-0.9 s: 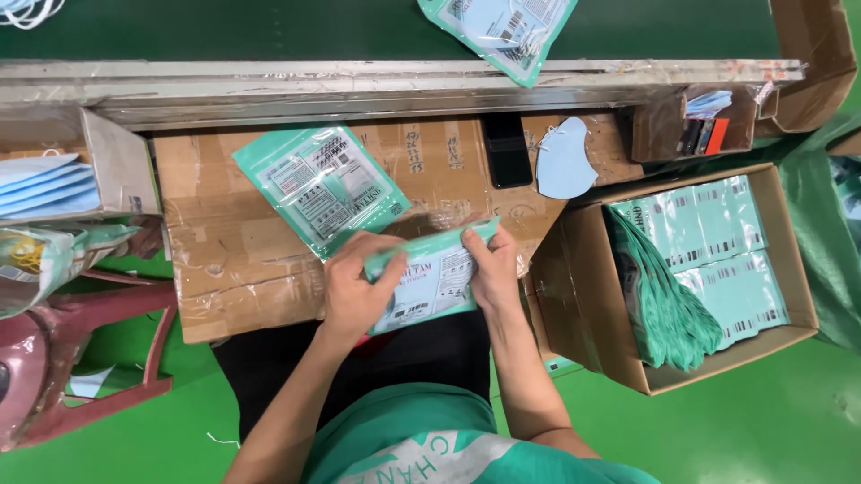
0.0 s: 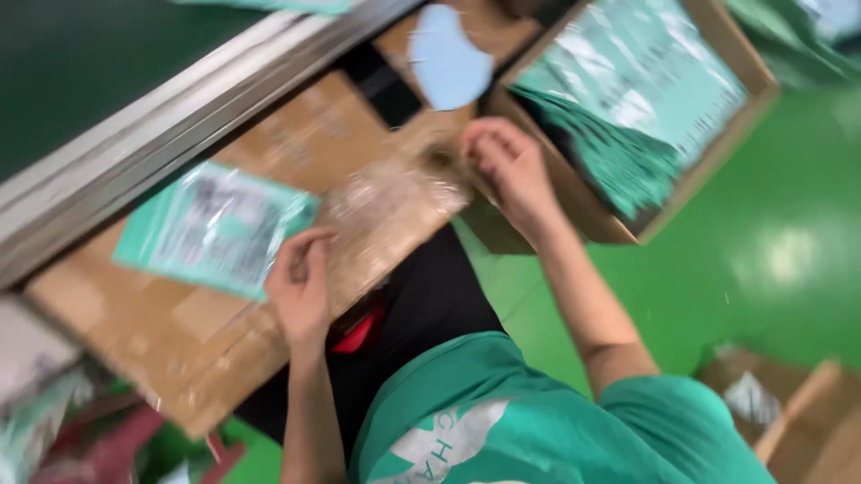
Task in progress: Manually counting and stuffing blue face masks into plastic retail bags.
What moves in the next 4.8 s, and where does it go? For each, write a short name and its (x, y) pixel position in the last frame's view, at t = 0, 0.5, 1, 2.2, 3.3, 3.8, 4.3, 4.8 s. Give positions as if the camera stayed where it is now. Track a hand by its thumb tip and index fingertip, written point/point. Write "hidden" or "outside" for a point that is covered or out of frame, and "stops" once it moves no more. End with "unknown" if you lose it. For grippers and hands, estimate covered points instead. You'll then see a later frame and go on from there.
stack of blue face masks: hidden hidden hidden (362, 215) (317, 239) (335, 261) (317, 236) (291, 193)
green printed plastic retail bag: (218, 229) (218, 229) (218, 229) (218, 229) (218, 229) (220, 232) (242, 226) (258, 193)
left hand: (316, 245)/(319, 234) outside unknown
right hand: (482, 143)/(474, 135) (329, 245)/(320, 243) (328, 242)/(316, 242) (361, 246)/(364, 171) (328, 214)/(318, 197) (329, 235)/(331, 221) (320, 225)/(322, 194) (342, 223)/(334, 222)

